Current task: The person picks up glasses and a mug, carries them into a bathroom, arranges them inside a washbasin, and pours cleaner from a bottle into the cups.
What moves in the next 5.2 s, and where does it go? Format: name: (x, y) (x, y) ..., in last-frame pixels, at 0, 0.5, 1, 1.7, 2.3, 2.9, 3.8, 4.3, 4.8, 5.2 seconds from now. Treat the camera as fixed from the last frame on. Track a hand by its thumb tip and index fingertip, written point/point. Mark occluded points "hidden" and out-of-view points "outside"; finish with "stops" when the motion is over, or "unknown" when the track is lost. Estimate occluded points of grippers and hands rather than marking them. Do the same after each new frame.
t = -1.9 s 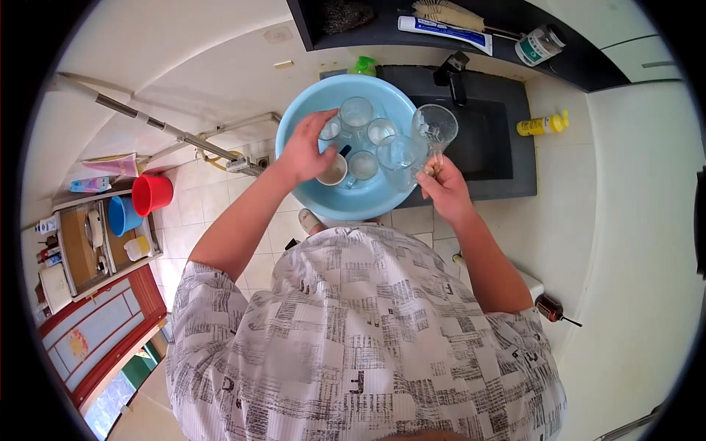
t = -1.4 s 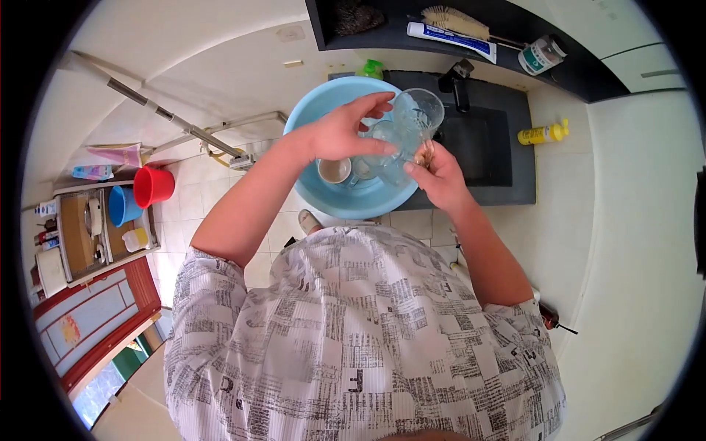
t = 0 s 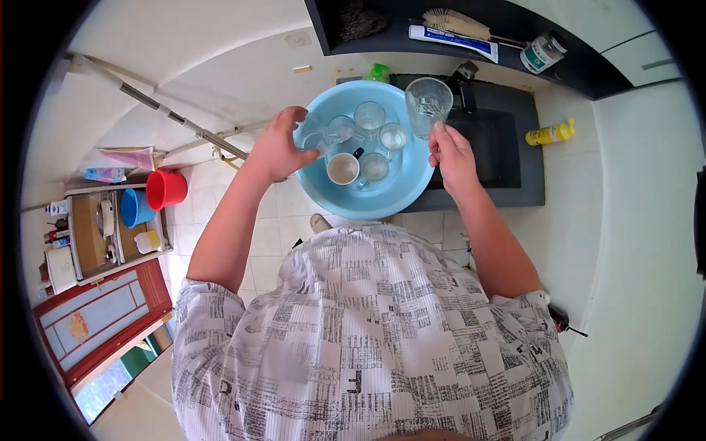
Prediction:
clear glass mug: (311, 135) (319, 145) (328, 150) stops
clear glass mug: (428, 105) (419, 122) (420, 132) (434, 132) (448, 138) (455, 141) (468, 149) (459, 143) (428, 132) (425, 136)
left hand: (314, 151)/(303, 112) (321, 163)/(311, 128) (331, 166)/(320, 133) (381, 186)/(372, 155) (380, 194)/(388, 162) (377, 182)/(402, 171) (395, 139)/(407, 134) (366, 101)/(380, 87) (339, 176)/(324, 143) (353, 193)/(353, 156)
right hand: (437, 126)/(430, 143) (435, 142)/(431, 159) (436, 151)/(434, 167) (450, 153)/(446, 169) (462, 159)/(458, 175) (468, 164)/(464, 179) (480, 171)/(472, 185) (474, 165)/(469, 181) (448, 152)/(445, 170) (446, 154)/(443, 173)

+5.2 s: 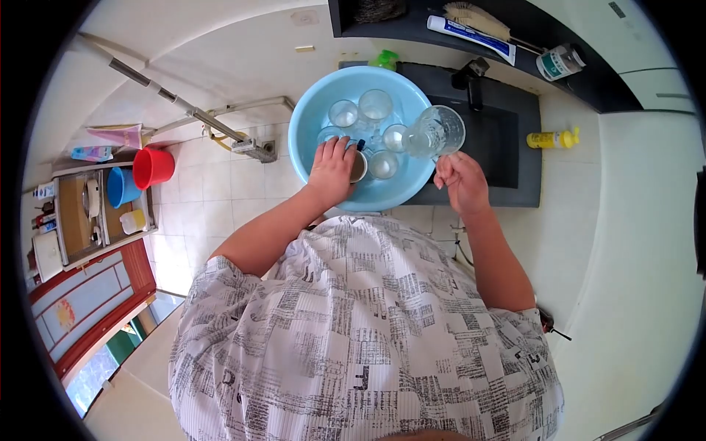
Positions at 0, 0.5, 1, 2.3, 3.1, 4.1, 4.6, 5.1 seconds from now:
clear glass mug: (435, 132) (439, 137) (448, 120) (491, 137) (506, 154) (472, 134) (467, 134) (458, 136)
left hand: (350, 183)/(354, 145) (352, 180)/(357, 145) (361, 121)/(375, 82) (409, 142)/(406, 117) (450, 86)/(469, 56) (385, 175)/(387, 143) (380, 165)/(375, 132) (353, 185)/(350, 146)
right hand: (455, 154)/(449, 172) (456, 158)/(451, 178) (466, 143)/(461, 163) (499, 161)/(489, 175) (515, 179)/(507, 192) (485, 161)/(479, 177) (480, 159)/(474, 176) (474, 160)/(470, 177)

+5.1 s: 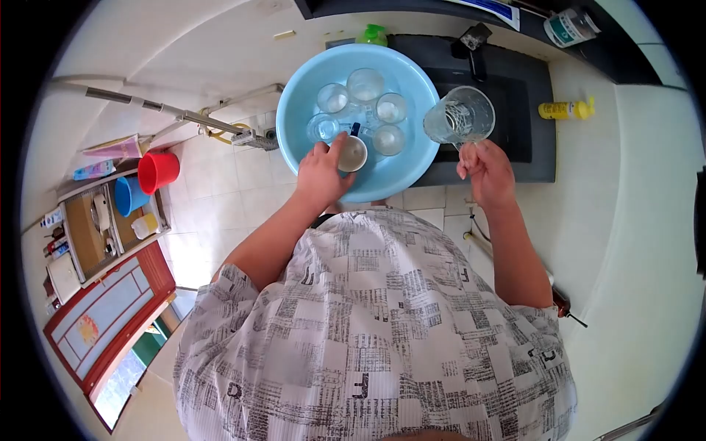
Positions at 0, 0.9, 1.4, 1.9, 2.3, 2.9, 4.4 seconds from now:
clear glass mug: (323, 128) (327, 137) stops
clear glass mug: (460, 116) (439, 113) (428, 107) (427, 100) (428, 100) (307, 81) (303, 116)
left hand: (351, 175)/(343, 134) (327, 152)/(319, 113) (335, 160)/(318, 126) (325, 105)/(317, 93) (312, 105)/(310, 95) (307, 115)/(293, 40) (306, 137)/(287, 94)
right hand: (481, 143)/(477, 163) (464, 138)/(457, 159) (450, 134)/(447, 153) (449, 124)/(445, 144) (451, 125)/(447, 144) (337, 92)/(354, 111) (370, 186)/(374, 149)

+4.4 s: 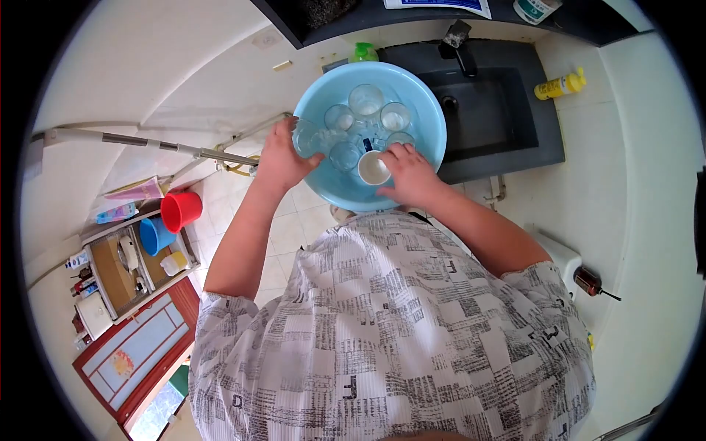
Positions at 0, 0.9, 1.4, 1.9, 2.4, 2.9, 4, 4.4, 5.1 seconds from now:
clear glass mug: (312, 138) (299, 146) (361, 173) (367, 167) (368, 164) stops
dark blue mug with white interior: (374, 168) (382, 175) (450, 149) (451, 145) (451, 148) (447, 151) (415, 146) (392, 120) (435, 126)
left hand: (318, 156)/(293, 120) (310, 163)/(274, 124) (371, 183)/(325, 164) (376, 177)/(324, 172) (389, 163)/(340, 170) (369, 184)/(359, 147) (331, 169)/(337, 137) (362, 183)/(352, 150) (365, 180)/(358, 141)
right hand: (384, 193)/(382, 158) (384, 194)/(382, 155) (450, 170)/(462, 122) (449, 166)/(463, 121) (447, 168)/(460, 124) (445, 169)/(457, 126) (415, 167)/(429, 121) (391, 142)/(405, 95) (429, 146)/(450, 103)

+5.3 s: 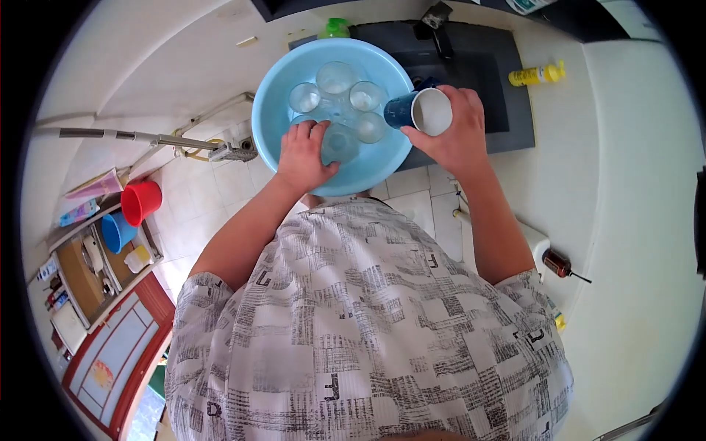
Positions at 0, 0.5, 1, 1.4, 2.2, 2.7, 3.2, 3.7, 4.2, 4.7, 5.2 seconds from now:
dark blue mug with white interior: (421, 111) (431, 117) (437, 120) (422, 111) (344, 102) (321, 106) (298, 120) (290, 130) (287, 129) (294, 125) (294, 125)
clear cleaner bottle with green and white label: (527, 3) (527, 3) (527, 3) (527, 3) (527, 3) (527, 3) (527, 3) (527, 3) (527, 3) (527, 3) (541, 19)
left hand: (335, 163)/(328, 122) (356, 161)/(355, 121) (373, 145)/(365, 111) (319, 117)/(303, 91) (291, 106)/(280, 82) (276, 123)/(269, 100) (263, 142)/(257, 123) (258, 150)/(250, 132) (258, 151)/(250, 132) (242, 143)/(237, 149) (260, 125)/(237, 103)
right hand: (411, 131)/(440, 90) (422, 136)/(453, 97) (428, 136)/(458, 98) (413, 131)/(440, 88) (337, 125)/(352, 73) (315, 131)/(315, 81) (296, 143)/(289, 93) (287, 157)/(276, 107) (287, 163)/(271, 100) outside/(571, 16) (516, 10)/(549, 17)

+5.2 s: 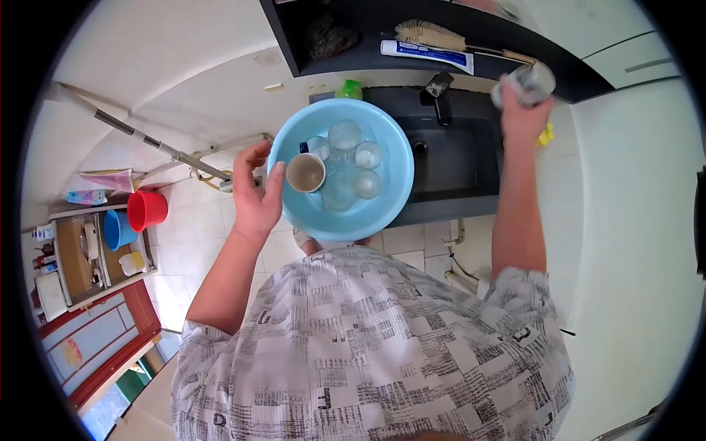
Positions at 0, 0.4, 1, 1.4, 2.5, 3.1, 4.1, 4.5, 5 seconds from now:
dark blue mug with white interior: (306, 172) (306, 172) (306, 172) (306, 172) (306, 172) (308, 171) (236, 176) (230, 185) (240, 184)
clear cleaner bottle with green and white label: (524, 87) (363, 228) (379, 192) (361, 195) (361, 202) (361, 202) (340, 177) (329, 176) (325, 174)
left hand: (282, 166)/(266, 144) (365, 253)/(370, 210) (267, 180)/(267, 186) (255, 202)/(255, 209) (271, 180)/(268, 183) (309, 205)/(294, 152) (245, 195)/(215, 156) (238, 204)/(207, 168) (249, 202)/(220, 165)
right hand: (500, 81)/(531, 84) (359, 251)/(359, 211) (386, 212)/(393, 177) (370, 213)/(360, 181) (369, 218)/(360, 186) (371, 219)/(363, 186) (349, 194)/(342, 159) (342, 189)/(325, 160) (339, 188)/(323, 159)

